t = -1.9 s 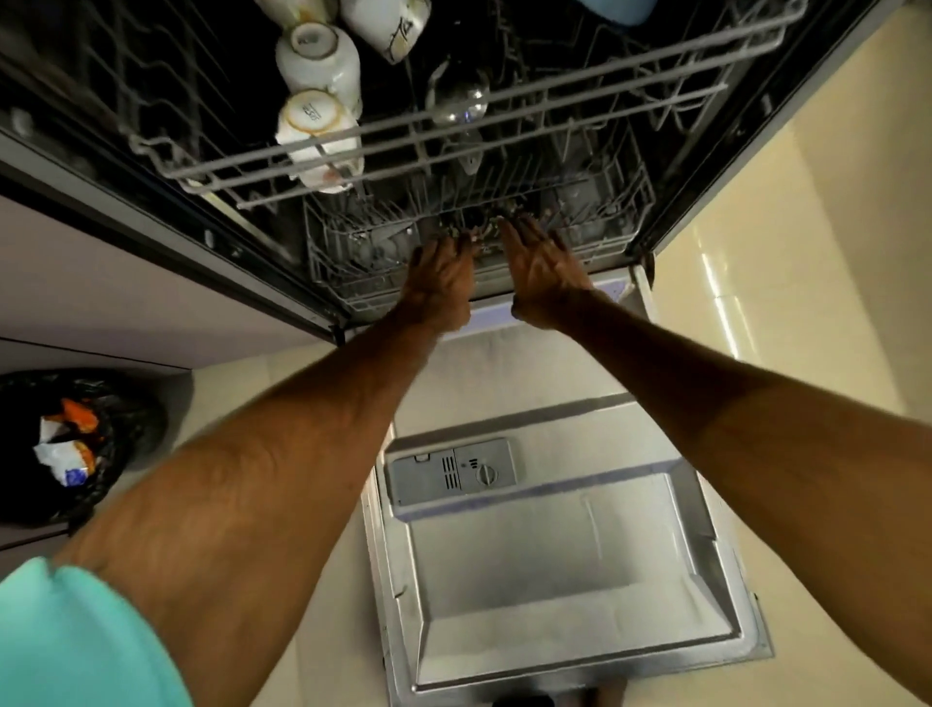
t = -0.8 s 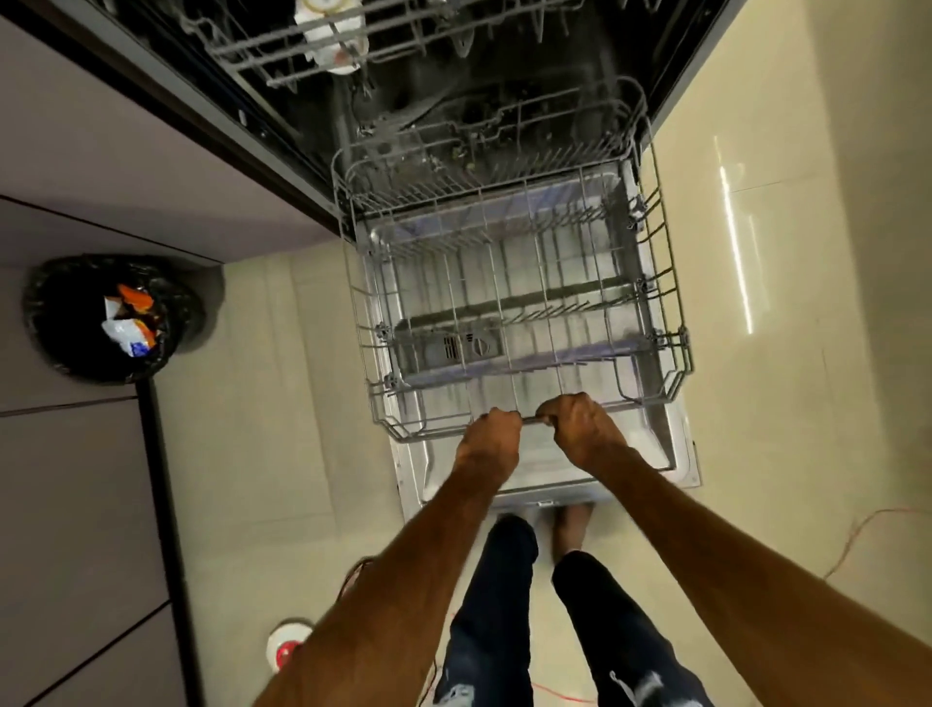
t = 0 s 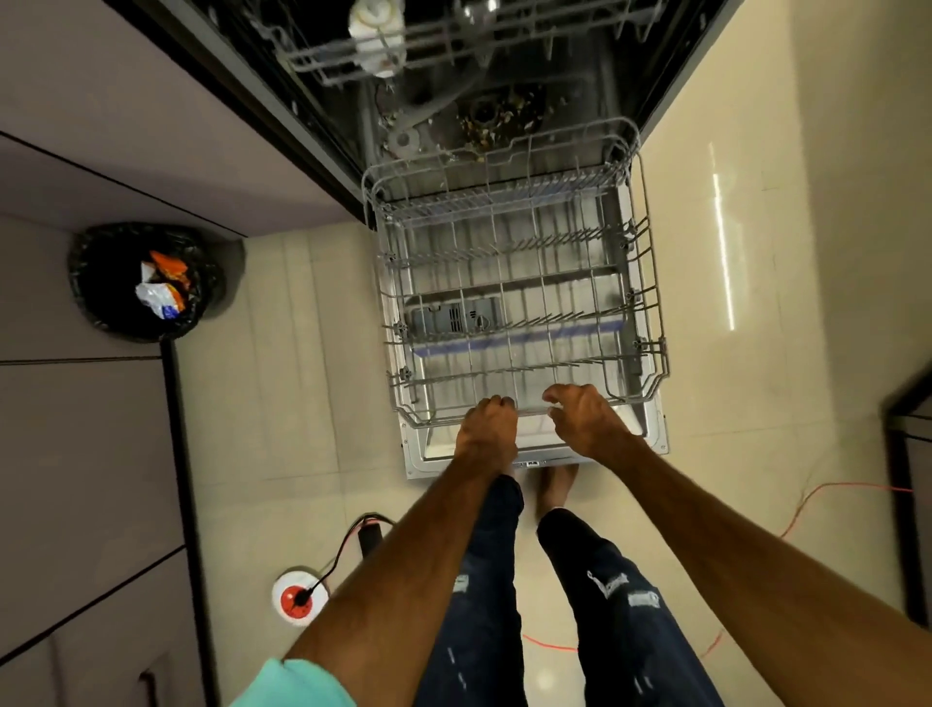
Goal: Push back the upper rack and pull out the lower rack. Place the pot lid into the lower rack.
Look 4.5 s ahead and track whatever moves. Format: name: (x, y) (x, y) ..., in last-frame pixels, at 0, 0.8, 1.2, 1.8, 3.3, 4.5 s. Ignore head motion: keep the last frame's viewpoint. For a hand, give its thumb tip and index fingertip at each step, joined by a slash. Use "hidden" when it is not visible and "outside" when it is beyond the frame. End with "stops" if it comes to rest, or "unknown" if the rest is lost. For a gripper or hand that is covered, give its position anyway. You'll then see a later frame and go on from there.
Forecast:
left hand: (503, 440)/(506, 410) (439, 657)/(426, 582) outside/(184, 652) outside outside outside
right hand: (558, 407)/(551, 395) (584, 567)/(580, 594) (330, 645)/(332, 653) outside outside outside

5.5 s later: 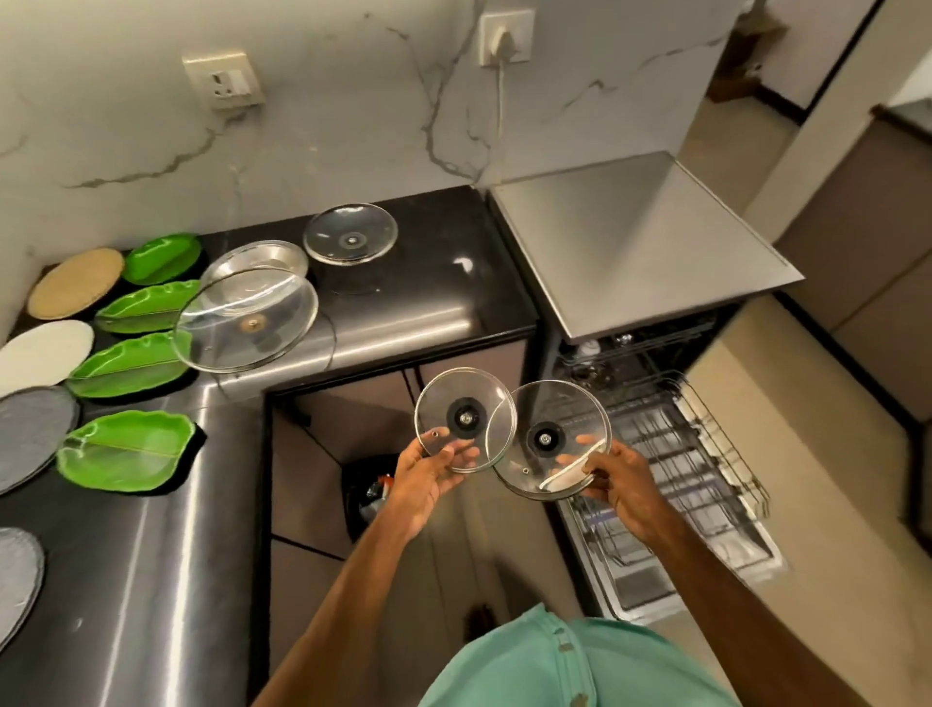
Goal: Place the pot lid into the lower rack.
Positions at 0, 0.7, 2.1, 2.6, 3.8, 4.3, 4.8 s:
smallest glass pot lid: (465, 418) (637, 483) (664, 479) (680, 477) (667, 512) (666, 505) (662, 504)
small glass pot lid with black knob: (549, 439) (738, 505) (734, 489) (754, 495) (729, 488) (715, 482) (695, 477)
left hand: (454, 449)/(449, 435) (609, 499)/(598, 490) (639, 471)/(651, 471) (661, 463)/(672, 466) (661, 495)/(674, 502) (664, 497)/(665, 484) (657, 493)/(660, 481)
right hand: (586, 465)/(579, 445) (758, 526)/(752, 515) (742, 515)/(740, 509) (760, 514)/(757, 513) (741, 504)/(741, 498) (732, 497)/(727, 495) (715, 490)/(709, 478)

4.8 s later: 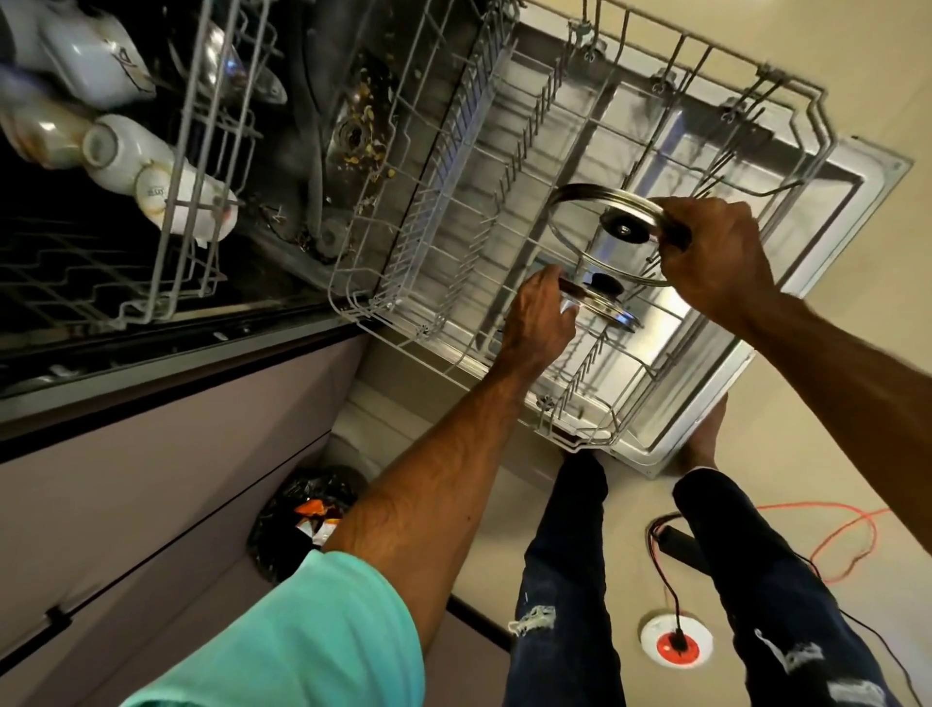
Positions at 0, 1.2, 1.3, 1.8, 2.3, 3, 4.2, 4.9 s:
small glass pot lid with black knob: (617, 233) (617, 256) (614, 261) (620, 268) stops
left hand: (573, 308)/(566, 278) (548, 320)/(549, 282) (547, 318)/(541, 284) (500, 509)/(489, 474) outside outside outside outside
right hand: (674, 234)/(648, 212) (639, 288)/(642, 245) (647, 298)/(651, 258) (583, 557)/(554, 519) outside outside outside outside

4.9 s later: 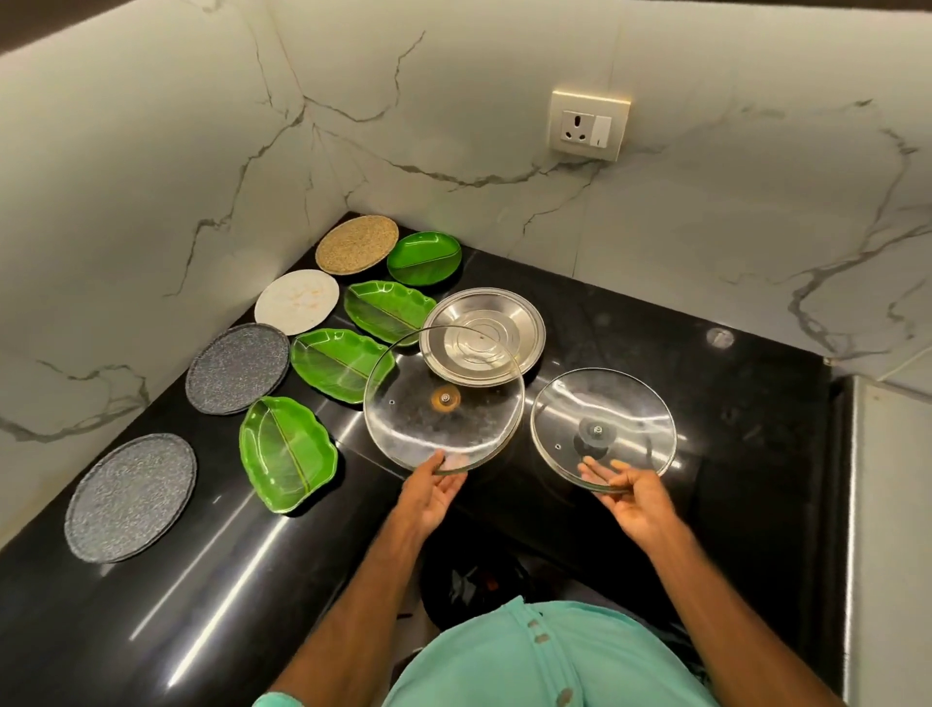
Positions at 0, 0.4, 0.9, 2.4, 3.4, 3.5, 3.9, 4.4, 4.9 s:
medium glass pot lid with black knob: (603, 429) (610, 456) (610, 614) outside outside outside outside outside outside
large glass pot lid with brown center: (444, 399) (450, 424) (442, 506) outside outside outside outside outside outside
left hand: (449, 455)/(452, 454) (435, 483)/(435, 461) (388, 575)/(400, 542) outside outside outside outside outside outside
right hand: (612, 496)/(614, 466) (621, 545)/(620, 503) outside/(609, 702) outside outside outside outside outside outside

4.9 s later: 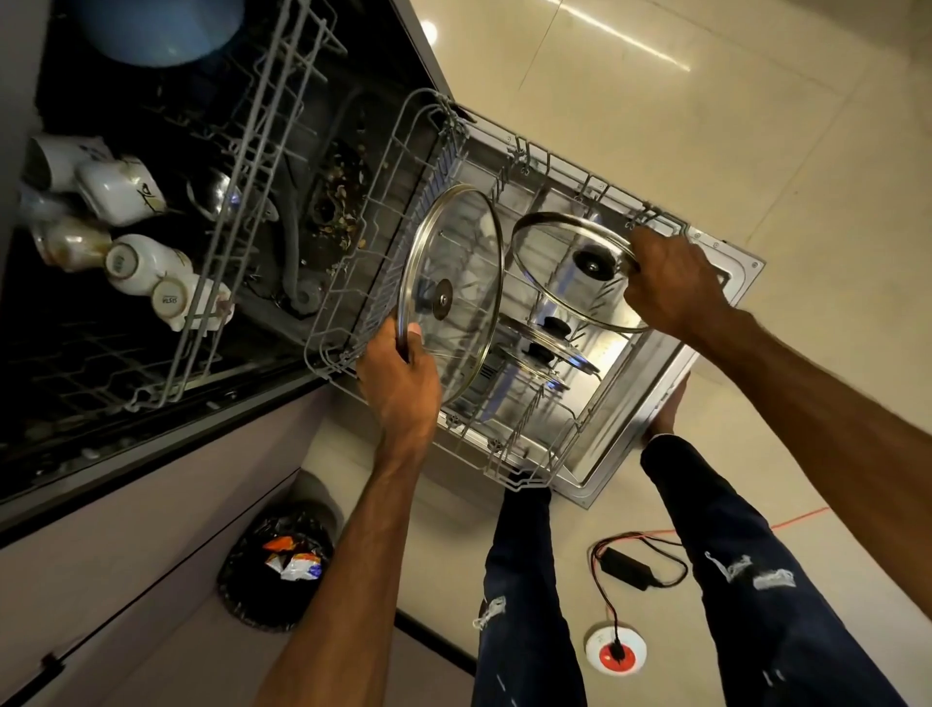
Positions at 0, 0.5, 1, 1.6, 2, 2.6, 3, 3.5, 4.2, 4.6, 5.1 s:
medium glass pot lid with black knob: (585, 271) (584, 279) (567, 283) (550, 288) (545, 296) (561, 310) (572, 317) (572, 317) (580, 313) (575, 311) (571, 310)
large glass pot lid with brown center: (451, 296) (450, 305) (448, 309) (433, 305) (430, 317) (439, 317) (463, 284) (608, 218) (623, 236) (610, 229) (589, 233)
left hand: (412, 319)/(415, 322) (413, 324)/(415, 333) (411, 326)/(411, 332) (396, 327)/(401, 333) (401, 340)/(407, 342) (406, 338)/(412, 342) (416, 325)/(415, 305) (535, 187)/(555, 152) (585, 324)/(525, 276) (585, 313)/(518, 275) (583, 313)/(537, 295)
right hand: (641, 264)/(637, 245) (640, 277)/(632, 270) (614, 290)/(600, 276) (579, 299)/(578, 286) (584, 307)/(583, 296) (601, 342)/(598, 322) (569, 322)/(597, 237) (670, 210)/(642, 181) (676, 225)/(662, 221) (661, 219)/(652, 219) (649, 228)/(634, 220)

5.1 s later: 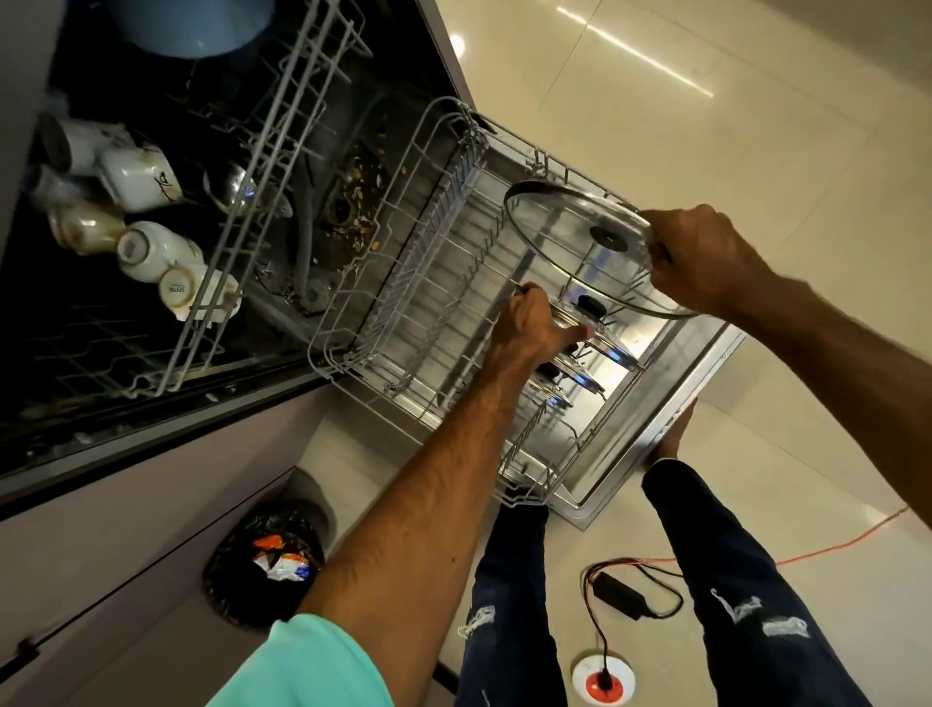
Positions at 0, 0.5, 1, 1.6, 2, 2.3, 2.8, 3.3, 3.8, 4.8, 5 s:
large glass pot lid with brown center: (603, 249) (623, 253) (624, 256) (590, 275) (584, 275) (580, 283) (595, 277) (599, 281) (602, 289) (602, 289) hidden
left hand: (592, 330)/(546, 309) (589, 328)/(544, 308) (590, 327)/(547, 307) (589, 328)/(544, 308) (588, 329)/(543, 309) (573, 329)/(538, 304) (561, 359)/(552, 347) (566, 380)/(561, 369) (537, 481)/(546, 485) outside outside
right hand: (665, 248)/(650, 239) (698, 261)/(672, 248) (704, 265)/(677, 247) (647, 294)/(623, 265) (644, 306)/(625, 273) (640, 323)/(627, 284) (682, 330)/(677, 308) (679, 326)/(675, 317) (645, 437)/(614, 412) outside outside

